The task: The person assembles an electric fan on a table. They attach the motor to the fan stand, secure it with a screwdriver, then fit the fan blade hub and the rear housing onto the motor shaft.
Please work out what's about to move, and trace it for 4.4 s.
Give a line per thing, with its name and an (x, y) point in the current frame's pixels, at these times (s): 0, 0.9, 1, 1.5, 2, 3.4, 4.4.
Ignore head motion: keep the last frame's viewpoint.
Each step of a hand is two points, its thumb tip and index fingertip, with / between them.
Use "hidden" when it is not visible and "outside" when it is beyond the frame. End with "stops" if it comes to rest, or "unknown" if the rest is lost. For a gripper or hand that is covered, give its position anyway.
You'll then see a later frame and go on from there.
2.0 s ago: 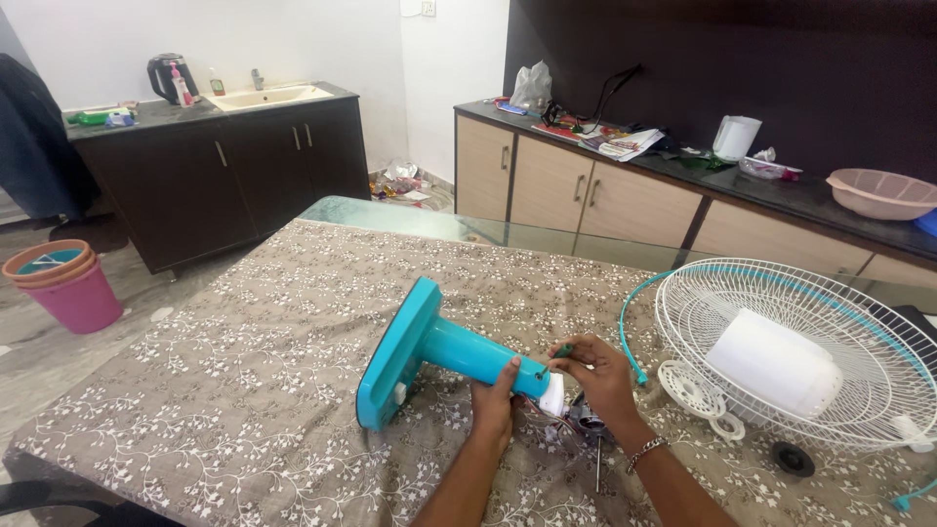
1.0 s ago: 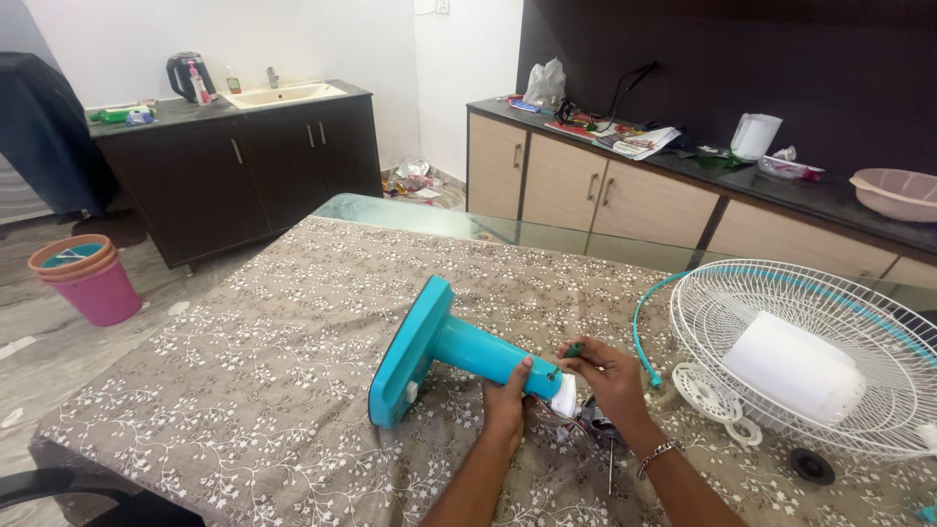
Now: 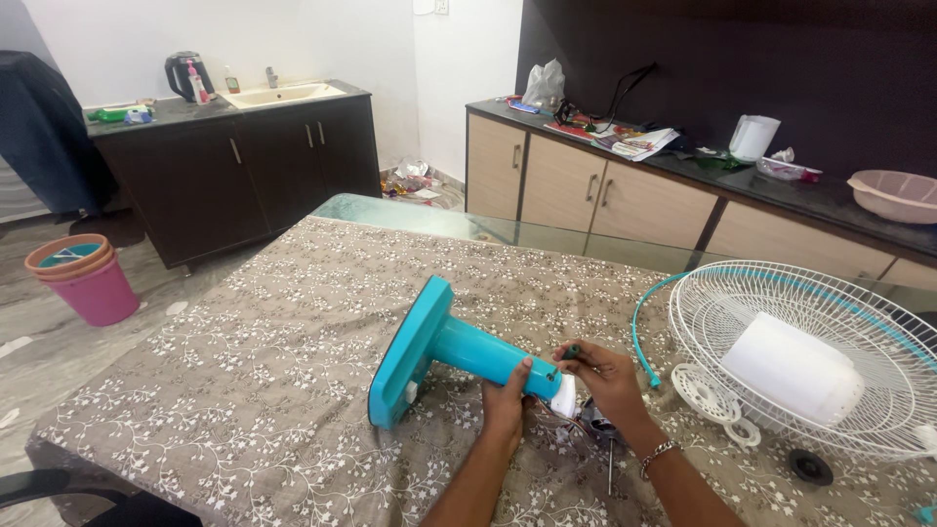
green screwdriver: (568, 356) (565, 357) (565, 357) (563, 353) (567, 353) (561, 348) (705, 407)
right hand: (571, 364)/(563, 345) (568, 365)/(558, 344) (568, 363)/(559, 350) (563, 362)/(563, 341) (565, 358)/(556, 343) (561, 355)/(556, 337) (690, 416)/(695, 395)

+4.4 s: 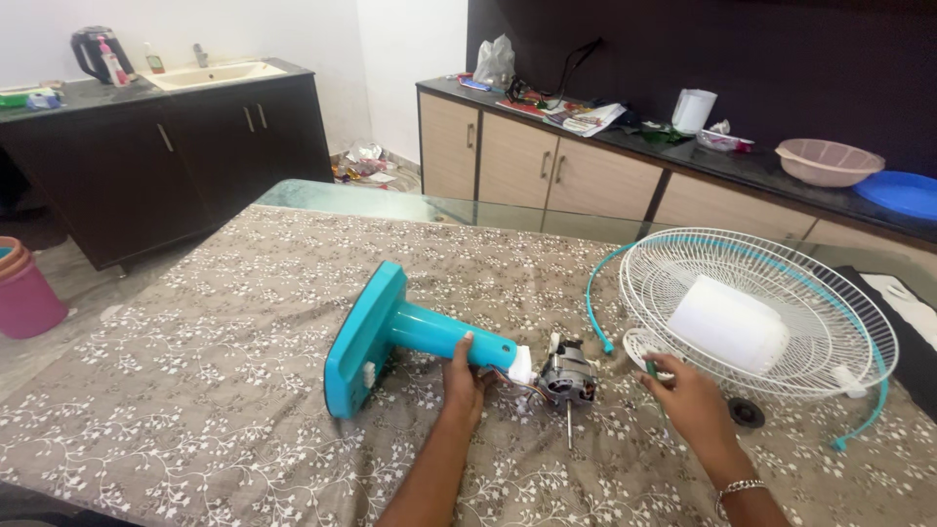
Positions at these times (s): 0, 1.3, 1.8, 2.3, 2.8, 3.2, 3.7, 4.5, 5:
metal fan motor: (568, 376) (580, 377) (577, 378) (580, 379) (583, 375) (585, 368) (574, 364) (580, 359) (579, 356)
green screwdriver: (651, 367) (677, 420) stops
left hand: (467, 336)/(465, 334) (544, 420)/(547, 388) (526, 399)/(529, 378) (497, 370)/(513, 339) (494, 363)/(517, 339) (507, 348)/(520, 335) (510, 386)/(513, 324) (565, 392)/(551, 334) (566, 387)/(547, 336)
right hand: (639, 377)/(643, 358) (578, 424)/(578, 403) (571, 413)/(581, 386) (557, 411)/(571, 362) (561, 405)/(571, 361) (575, 382)/(573, 347) (561, 362)/(551, 341) (623, 368)/(639, 350) (667, 366)/(673, 354)

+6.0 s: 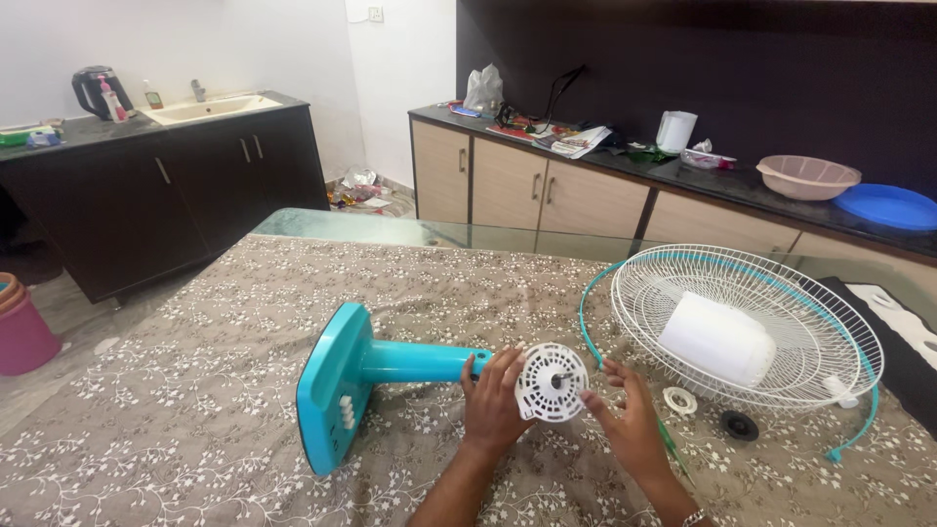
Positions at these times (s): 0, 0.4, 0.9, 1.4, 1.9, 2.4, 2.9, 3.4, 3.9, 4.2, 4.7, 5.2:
left hand: (553, 409)/(521, 358) (545, 403)/(535, 366) (554, 434)/(540, 358) (557, 390)/(548, 362) (560, 387)/(555, 370) (559, 385)/(554, 377) stops
right hand: (585, 396)/(606, 365) (558, 392)/(555, 375) (561, 386)/(558, 368) (561, 384)/(558, 367) (564, 387)/(558, 367) (553, 423)/(584, 355) (546, 423)/(568, 371) (545, 421)/(570, 375) (546, 424)/(568, 371) (549, 423)/(566, 369) (549, 422)/(566, 373) (612, 363)/(616, 361)

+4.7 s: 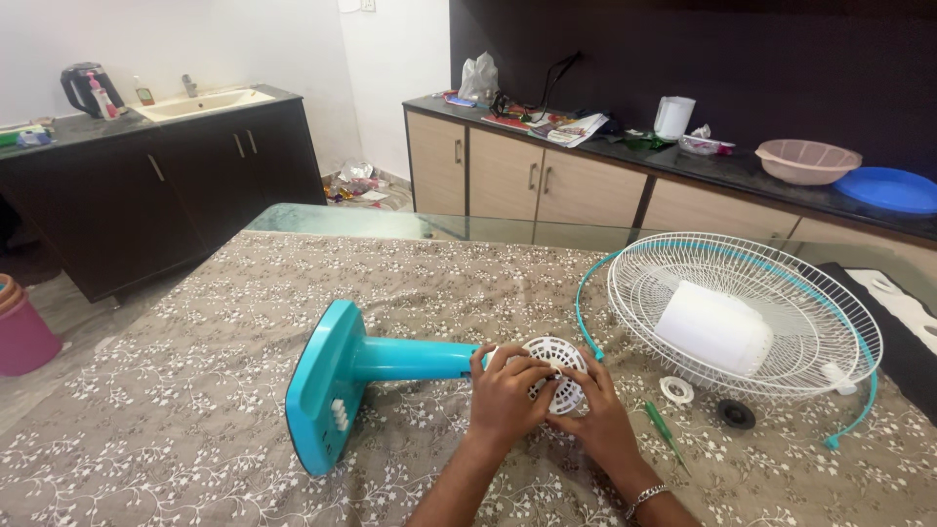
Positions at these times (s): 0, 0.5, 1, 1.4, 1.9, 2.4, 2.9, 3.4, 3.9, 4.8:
right hand: (546, 418)/(563, 367) (609, 357)/(613, 355) (625, 412)/(632, 404) (613, 418)/(624, 418) (620, 403)/(620, 404) (599, 360)/(590, 350) (571, 364)/(569, 351) (586, 362)/(585, 358) (585, 363)/(585, 358) (560, 367)/(560, 357)

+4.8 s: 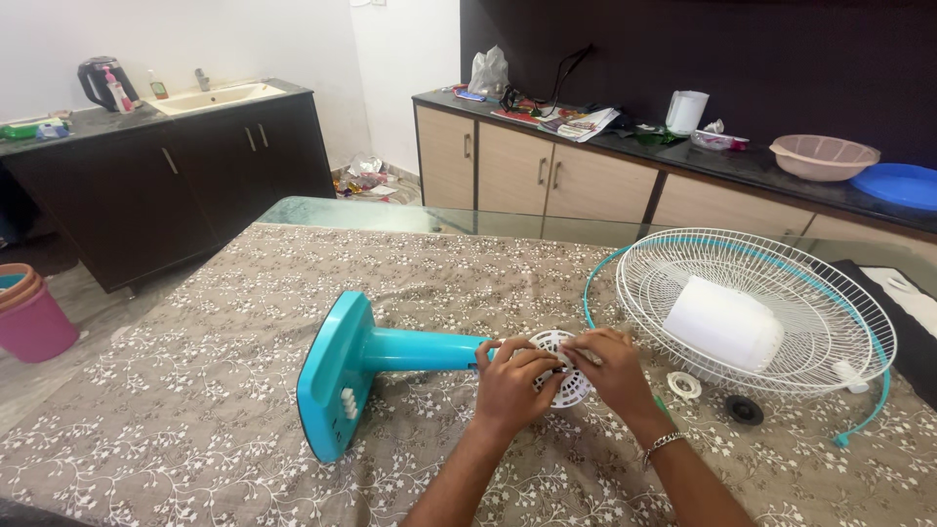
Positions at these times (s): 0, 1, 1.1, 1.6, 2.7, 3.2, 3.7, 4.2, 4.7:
right hand: (566, 357)/(566, 348) (562, 358)/(563, 349) (563, 360)/(564, 349) (564, 363)/(562, 349) (568, 361)/(559, 348) (564, 358)/(560, 347) (566, 359)/(562, 344) (568, 362)/(565, 345) (659, 383)/(663, 378)

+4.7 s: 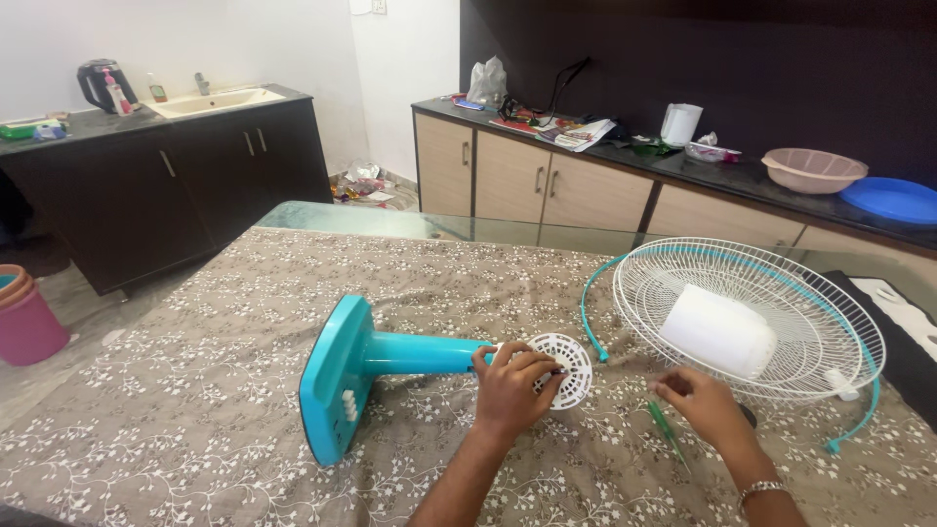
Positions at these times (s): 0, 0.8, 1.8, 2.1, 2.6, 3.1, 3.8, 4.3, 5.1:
green screwdriver: (663, 425) (641, 326) (593, 344) (591, 345) (576, 345) (574, 344) (575, 349) (570, 343) hidden
right hand: (655, 390)/(659, 385) (650, 330)/(647, 319) (593, 348)/(597, 333) (589, 350)/(594, 335) (571, 358)/(571, 327) (574, 357)/(563, 344) (566, 362)/(562, 339) (574, 360)/(564, 343) (571, 353)/(557, 324)

